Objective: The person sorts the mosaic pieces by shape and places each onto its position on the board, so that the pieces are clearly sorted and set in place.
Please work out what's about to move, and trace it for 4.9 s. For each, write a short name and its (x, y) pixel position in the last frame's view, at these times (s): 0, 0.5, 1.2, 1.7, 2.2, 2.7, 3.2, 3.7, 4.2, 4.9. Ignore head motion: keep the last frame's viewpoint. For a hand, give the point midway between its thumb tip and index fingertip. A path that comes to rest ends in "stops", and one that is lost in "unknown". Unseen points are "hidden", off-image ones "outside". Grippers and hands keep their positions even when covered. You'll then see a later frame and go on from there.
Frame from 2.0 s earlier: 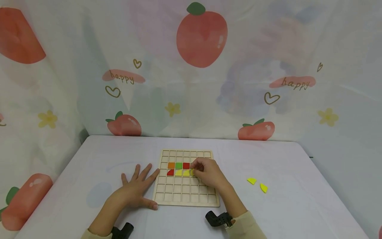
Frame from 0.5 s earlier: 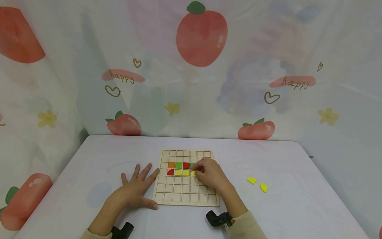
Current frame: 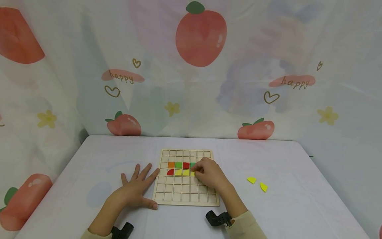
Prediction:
yellow quarter-circle mosaic piece: (252, 180) (252, 180) (252, 180) (252, 180) (252, 180) (252, 180) (252, 180) (241, 174) (236, 172) (227, 162)
yellow quarter-circle mosaic piece: (263, 187) (263, 187) (263, 187) (263, 187) (263, 187) (263, 187) (263, 187) (247, 183) (245, 182) (244, 180)
right hand: (200, 171) (203, 168) (214, 162) (222, 165) (231, 163) (244, 160) (258, 180) (245, 175) (240, 172) (232, 161)

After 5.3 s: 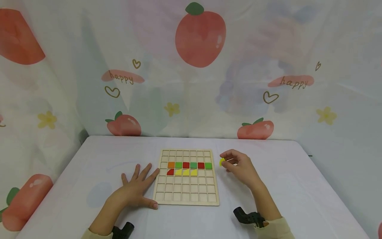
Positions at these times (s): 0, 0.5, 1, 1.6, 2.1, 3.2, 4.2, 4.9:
yellow quarter-circle mosaic piece: (222, 161) (216, 158) (212, 156) (209, 159) (206, 162) (201, 168) (201, 173) (201, 173)
right hand: (227, 159) (222, 155) (217, 153) (214, 156) (212, 159) (208, 164) (207, 170) (207, 171)

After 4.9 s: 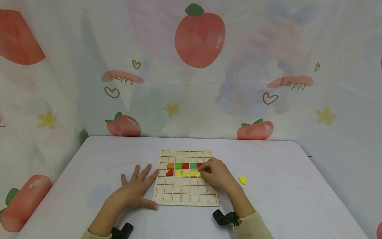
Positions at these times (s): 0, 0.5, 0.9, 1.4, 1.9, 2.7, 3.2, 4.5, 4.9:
yellow quarter-circle mosaic piece: (243, 180) (243, 180) (243, 180) (243, 180) (243, 180) (243, 181) (240, 180) (226, 170) (223, 167)
right hand: (207, 172) (211, 167) (219, 162) (229, 160) (236, 162) (247, 175) (245, 176) (232, 167) (229, 163)

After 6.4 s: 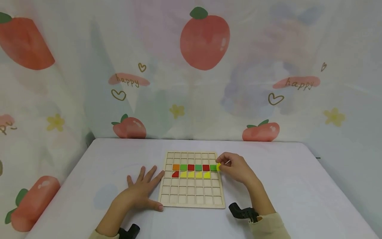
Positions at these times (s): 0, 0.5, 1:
right hand: (225, 164) (223, 166) (220, 170)

